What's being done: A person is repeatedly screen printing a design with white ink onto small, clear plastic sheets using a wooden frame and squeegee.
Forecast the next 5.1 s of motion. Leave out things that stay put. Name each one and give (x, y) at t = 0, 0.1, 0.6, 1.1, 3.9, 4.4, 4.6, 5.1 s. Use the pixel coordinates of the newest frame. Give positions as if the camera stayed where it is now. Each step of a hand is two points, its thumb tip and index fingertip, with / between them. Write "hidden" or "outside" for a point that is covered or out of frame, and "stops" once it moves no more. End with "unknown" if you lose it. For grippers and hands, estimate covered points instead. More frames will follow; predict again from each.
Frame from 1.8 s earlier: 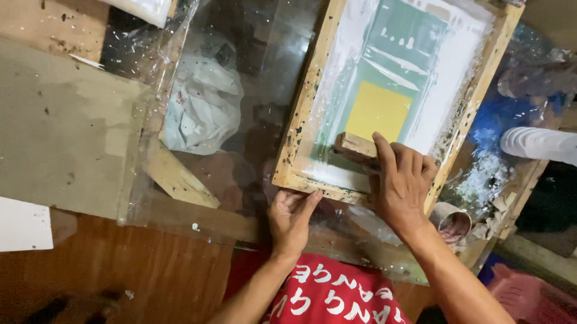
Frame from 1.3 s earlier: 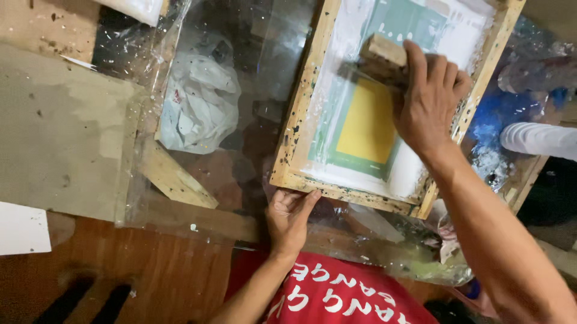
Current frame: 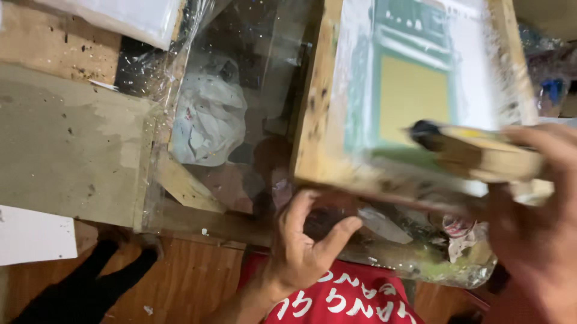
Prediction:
wooden squeegee: (478, 153) hidden hidden hidden outside (433, 48) (412, 37) (379, 173)
wooden screen printing frame: (417, 90) (411, 75) (402, 47) (406, 51) (574, 44) (401, 91) stops
left hand: (357, 226)/(342, 205) (383, 186)/(376, 169) (359, 71)/(356, 77) (362, 73)/(350, 90) (322, 160)/(317, 150) (335, 222)/(315, 214) (336, 220)/(317, 210) (334, 215)/(323, 197)

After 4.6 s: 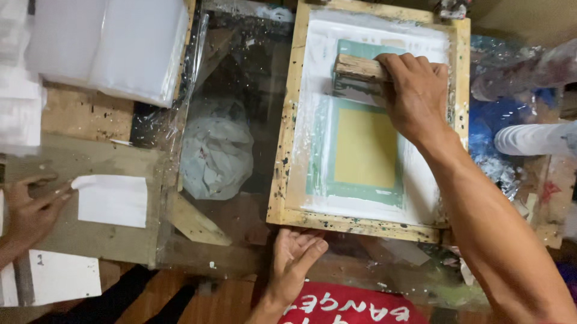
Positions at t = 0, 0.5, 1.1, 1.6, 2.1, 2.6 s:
wooden squeegee: (370, 74) (354, 200) (358, 138) (352, 174) (356, 146) (350, 173)
wooden screen printing frame: (371, 121) (367, 121) (367, 121) (363, 120) (362, 123) (358, 118)
left hand: (323, 248)/(306, 239) (320, 243)/(309, 227) (320, 242)/(304, 240) (313, 227)/(310, 223) (315, 222)/(307, 222) (312, 224)/(304, 222)
right hand: (385, 86)/(379, 70) (376, 218)/(364, 190) (374, 150)/(367, 126) (369, 189)/(358, 159) (364, 160)/(363, 134) (361, 188)/(357, 158)

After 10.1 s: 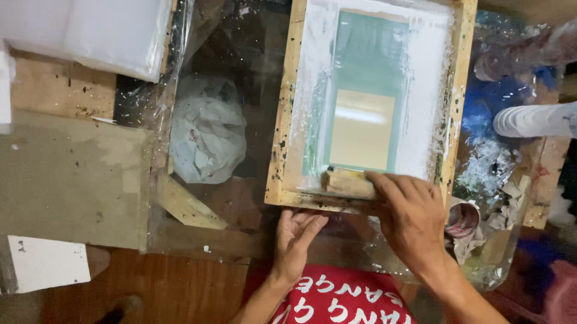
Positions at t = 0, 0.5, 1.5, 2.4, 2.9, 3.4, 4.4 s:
wooden squeegee: (359, 184) (367, 67) (352, 111) (556, 106) (548, 122) (540, 138) (355, 144)
wooden screen printing frame: (368, 101) (368, 104) (366, 103) (411, 79) (411, 51) (403, 82) (365, 95)
left hand: (321, 226)/(309, 215) (322, 225)/(312, 212) (314, 210)/(311, 213) (335, 184)/(327, 186) (276, 84)/(248, 88) (298, 208)/(305, 224) (304, 204)/(303, 196)
right hand: (375, 197)/(368, 178) (374, 81)/(376, 67) (361, 130)/(362, 97) (562, 154)/outside (576, 129)/outside (547, 196)/(540, 188) (370, 155)/(365, 134)

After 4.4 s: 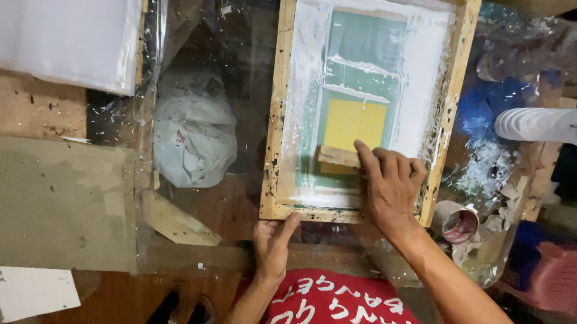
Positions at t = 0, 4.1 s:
left hand: (299, 221)/(298, 211) (319, 219)/(311, 194)

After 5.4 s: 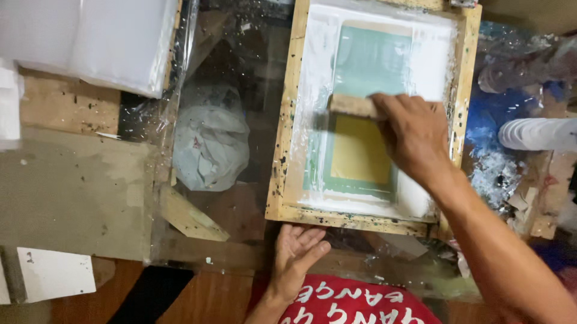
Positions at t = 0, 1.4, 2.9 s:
wooden squeegee: (364, 108) (352, 178) (353, 143)
left hand: (326, 251)/(307, 235) (314, 225)/(307, 226) (323, 226)/(313, 229)
right hand: (377, 119)/(373, 108) (371, 193)/(358, 164) (364, 159)/(359, 131)

